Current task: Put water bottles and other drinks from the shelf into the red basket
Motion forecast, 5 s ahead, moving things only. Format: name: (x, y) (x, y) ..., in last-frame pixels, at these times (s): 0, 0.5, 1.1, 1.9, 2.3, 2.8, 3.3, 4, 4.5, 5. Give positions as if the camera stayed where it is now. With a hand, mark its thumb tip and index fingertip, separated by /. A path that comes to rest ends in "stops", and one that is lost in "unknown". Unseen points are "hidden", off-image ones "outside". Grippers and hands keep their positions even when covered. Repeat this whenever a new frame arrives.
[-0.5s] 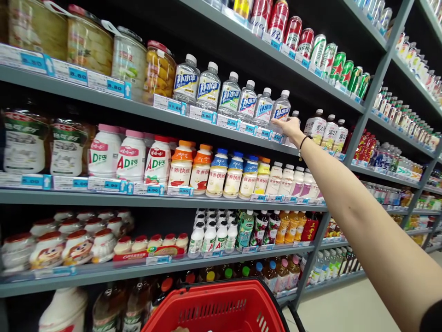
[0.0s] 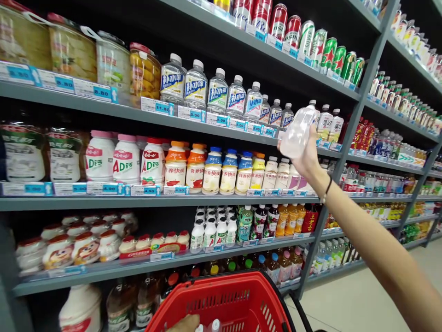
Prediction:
clear drink bottle with blue and orange label: (298, 132) (233, 282) (220, 302) (223, 310) (215, 310) (215, 315) (219, 315) (219, 321) (227, 306) (225, 300)
right hand: (301, 121)/(291, 118) (238, 285)/(228, 273) outside/(221, 308) outside/(219, 327) (229, 331)/outside outside outside outside (247, 310)/outside (246, 298)/(222, 319)

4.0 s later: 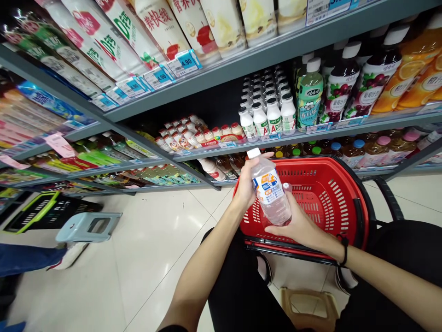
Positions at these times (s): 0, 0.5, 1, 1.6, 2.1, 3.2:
clear drink bottle with blue and orange label: (270, 189) (275, 181) (274, 177) (269, 175) (296, 176) (277, 190)
left hand: (258, 159)/(272, 155) (241, 152)/(257, 159) (239, 151)/(261, 157) (236, 151)/(259, 148) (275, 159)/(277, 153) (300, 186)/(294, 187)
right hand: (266, 224)/(273, 196) (300, 190)/(269, 203) (299, 179)/(273, 189) (294, 197)/(291, 172) (332, 190)/(317, 176) (377, 181)/(371, 177)

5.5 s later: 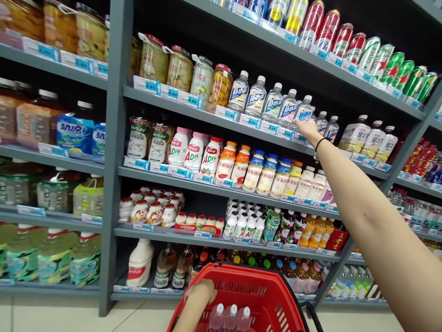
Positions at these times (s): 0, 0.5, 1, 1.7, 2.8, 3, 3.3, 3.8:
clear drink bottle with light blue and pink label: hidden (345, 107) (273, 275) (257, 274) (258, 298) stops

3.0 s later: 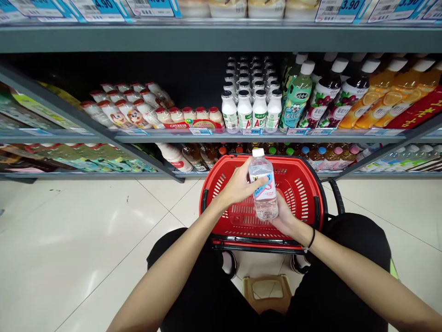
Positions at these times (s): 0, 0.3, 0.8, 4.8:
clear drink bottle with light blue and pink label: (263, 185) (263, 186) (263, 186) (251, 199)
left hand: (269, 178)/(263, 166) (269, 178)/(263, 166) (268, 177)/(263, 165) (252, 197)/(248, 196)
right hand: (270, 189)/(258, 195) (270, 190)/(258, 196) (270, 191)/(259, 197) (273, 207)/(279, 203)

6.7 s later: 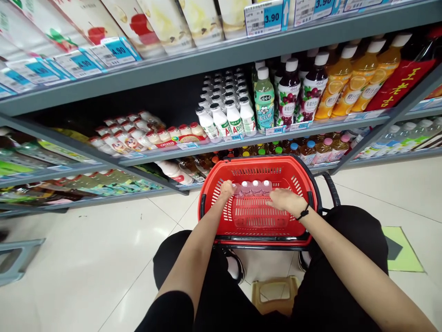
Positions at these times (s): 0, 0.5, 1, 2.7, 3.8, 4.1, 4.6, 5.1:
clear drink bottle with dark blue and pink label: hidden hidden hidden hidden (249, 185) (244, 191) (227, 178) (232, 181)

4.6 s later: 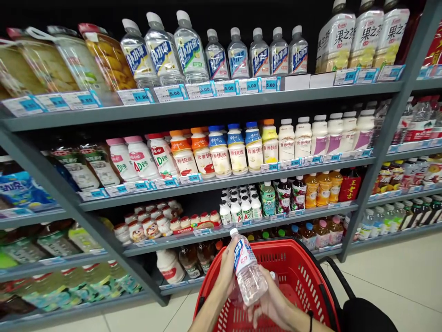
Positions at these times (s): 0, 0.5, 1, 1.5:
left hand: (239, 238)/(242, 244) (238, 241)/(247, 242) stops
right hand: (261, 263)/(240, 294) (253, 290)/(249, 290) (250, 301)/(256, 279) (262, 284)/(254, 281)

